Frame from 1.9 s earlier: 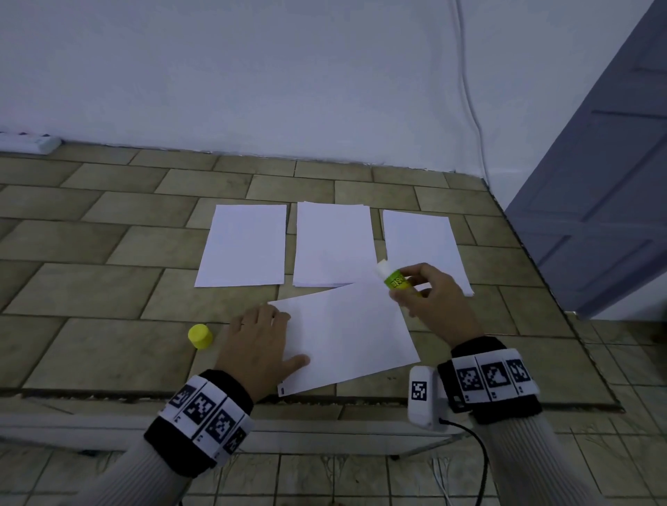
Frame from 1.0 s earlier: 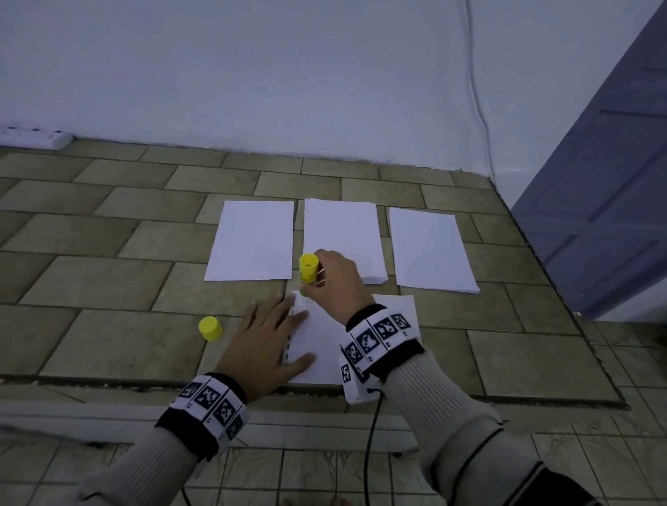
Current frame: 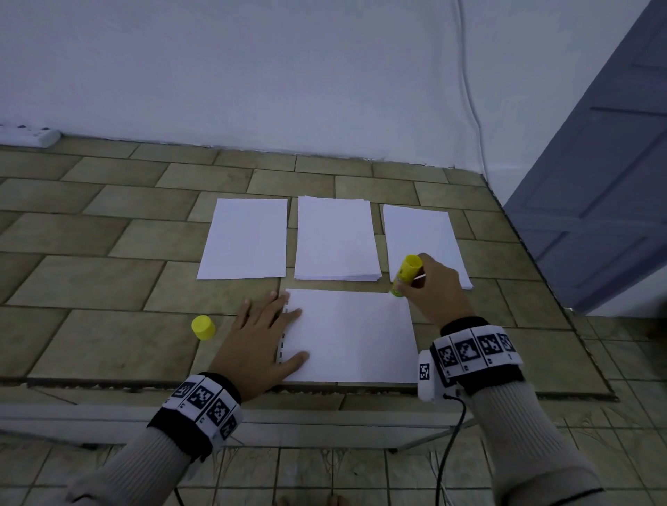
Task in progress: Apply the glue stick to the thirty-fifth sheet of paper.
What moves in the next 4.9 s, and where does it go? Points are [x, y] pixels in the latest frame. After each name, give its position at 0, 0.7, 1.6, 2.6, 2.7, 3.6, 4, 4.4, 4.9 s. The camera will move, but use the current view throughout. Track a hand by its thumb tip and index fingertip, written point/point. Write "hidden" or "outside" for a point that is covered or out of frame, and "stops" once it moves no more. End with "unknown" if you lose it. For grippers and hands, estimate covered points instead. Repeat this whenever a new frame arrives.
yellow glue stick: [406, 274] [297, 307] [412, 308] [302, 344] [312, 344] [429, 344] [332, 333] [297, 343] [304, 281]
left hand: [305, 350]/[299, 308] [315, 360]/[298, 299] [314, 363]/[289, 298] [312, 367]/[290, 309] [314, 373]/[290, 304] [316, 371]/[290, 299] [315, 373]/[291, 299] [313, 368]/[292, 308] [315, 375]/[291, 297]
right hand: [398, 280]/[407, 276] [288, 320]/[296, 308] [403, 316]/[411, 314] [295, 357]/[300, 341] [303, 356]/[310, 342] [420, 358]/[419, 346] [322, 347]/[326, 333] [291, 357]/[290, 337] [301, 295]/[307, 285]

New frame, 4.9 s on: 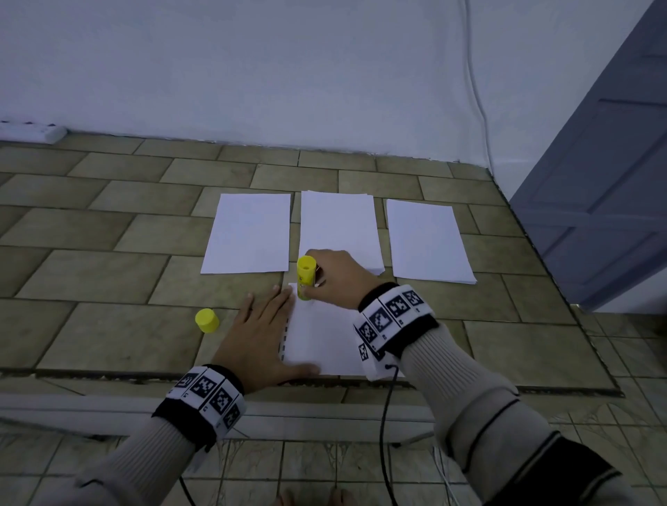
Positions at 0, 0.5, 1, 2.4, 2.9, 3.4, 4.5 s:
yellow glue stick: [306, 275] [345, 307] [356, 325] [418, 325] [408, 272] [424, 298] [476, 277]
left hand: [318, 368]/[294, 291] [317, 360]/[294, 291] [317, 360]/[293, 293] [318, 360]/[293, 295] [316, 360]/[293, 293] [316, 360]/[293, 294] [314, 352]/[292, 297]
right hand: [303, 289]/[309, 279] [341, 320]/[344, 311] [350, 339]/[346, 324] [408, 341]/[405, 325] [399, 284]/[406, 278] [426, 307]/[433, 292] [414, 299]/[423, 307]

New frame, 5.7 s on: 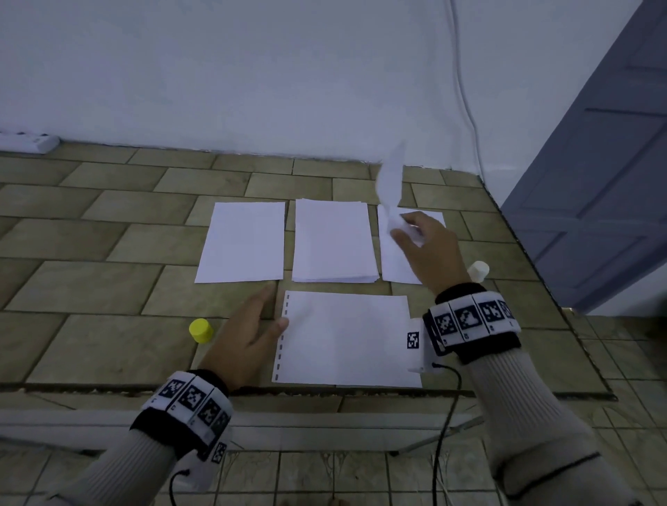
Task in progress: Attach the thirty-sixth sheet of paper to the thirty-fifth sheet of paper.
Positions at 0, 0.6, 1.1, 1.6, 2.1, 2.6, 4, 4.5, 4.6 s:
plain white paper sheet: [394, 196] [331, 311] [345, 321] [348, 337] stops
left hand: [285, 318]/[279, 283] [278, 313]/[289, 289] [288, 328]/[292, 298] [295, 341]/[300, 315] [295, 345]/[298, 319] [295, 346]/[297, 321] [303, 325]/[288, 311] stops
right hand: [395, 229]/[398, 220] [380, 339]/[371, 316] [404, 329]/[400, 308] [401, 347]/[398, 319] [405, 350]/[400, 323] [404, 350]/[398, 323] [379, 322]/[395, 292] [303, 346]/[319, 309] [319, 343]/[333, 298]

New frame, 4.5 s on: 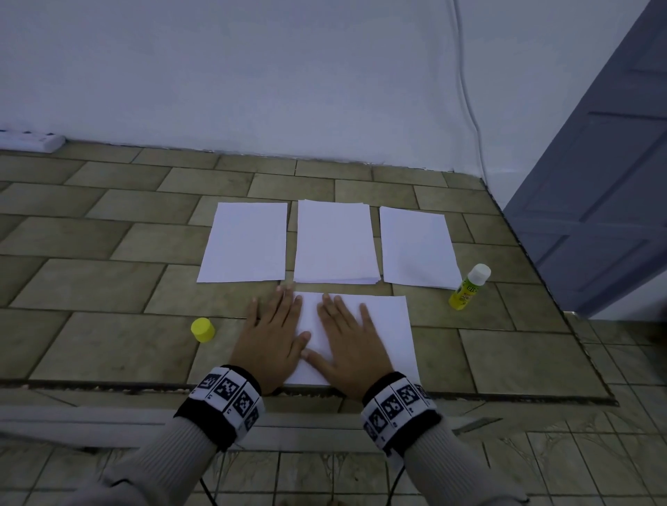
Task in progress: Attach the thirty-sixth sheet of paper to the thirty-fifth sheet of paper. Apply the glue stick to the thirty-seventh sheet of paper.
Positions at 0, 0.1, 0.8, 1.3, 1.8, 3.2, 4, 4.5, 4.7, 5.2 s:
plain white paper sheet: [347, 339] [347, 339] [347, 339] [347, 339] [356, 333] [334, 242] stops
left hand: [305, 325]/[291, 313] [306, 324]/[291, 312] [315, 330]/[291, 303] [319, 333]/[292, 303] [320, 337]/[291, 289] [317, 335]/[294, 290] [311, 303]/[306, 284] [286, 270]/[264, 246] [281, 271]/[267, 250] [268, 243]/[258, 234]
right hand: [303, 347]/[320, 310] [319, 344]/[334, 300] [387, 308]/[394, 284] [397, 300]/[395, 292] [407, 283]/[397, 290] [365, 267]/[372, 255] [431, 238]/[442, 221] [449, 287]/[471, 280] stops

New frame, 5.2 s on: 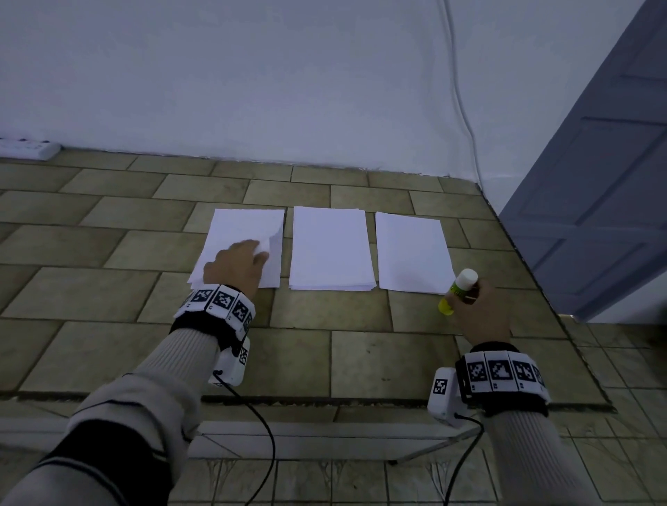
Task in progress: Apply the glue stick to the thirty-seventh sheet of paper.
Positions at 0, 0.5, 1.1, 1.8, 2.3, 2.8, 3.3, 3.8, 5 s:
yellow glue stick: [459, 291] [457, 290] [443, 294] [359, 293] [304, 275] [291, 274] [363, 278] [407, 281] [347, 313]
white paper sheet with edge marks: [241, 248] [325, 289] [340, 329] [340, 341] stops
left hand: [263, 250]/[253, 240] [322, 325]/[330, 304] [300, 358]/[317, 326] [302, 359]/[296, 314] [304, 360]/[296, 316] [304, 360]/[296, 316] [302, 360]/[295, 316] [302, 360]/[288, 308] [304, 361]/[289, 311]
right hand: [447, 294]/[463, 287] [447, 295]/[464, 284] [436, 299]/[447, 287] [351, 303]/[367, 284] [299, 290]/[309, 280] [288, 287]/[296, 275] [360, 287]/[368, 289] [402, 289]/[412, 284] [341, 323]/[350, 317]

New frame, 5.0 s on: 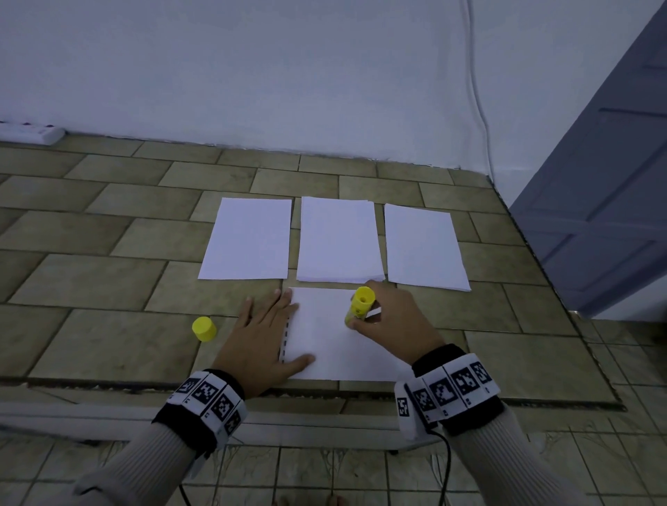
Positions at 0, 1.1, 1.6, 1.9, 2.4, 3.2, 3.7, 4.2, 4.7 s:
yellow glue stick: [360, 307] [299, 338] [346, 339] [392, 341] [426, 338] [297, 327] [304, 272] [347, 322] [357, 340]
left hand: [312, 354]/[297, 303] [316, 364]/[301, 310] [319, 372]/[298, 301] [319, 371]/[297, 300] [319, 372]/[298, 299] [321, 372]/[305, 306] [319, 373]/[294, 293] [320, 365]/[296, 297] [321, 366]/[296, 299]
right hand: [351, 317]/[360, 311] [292, 351]/[291, 325] [334, 351]/[337, 334] [382, 355]/[382, 340] [416, 354]/[414, 338] [294, 342]/[290, 322] [304, 288]/[307, 273] [341, 338]/[343, 324] [351, 357]/[346, 338]

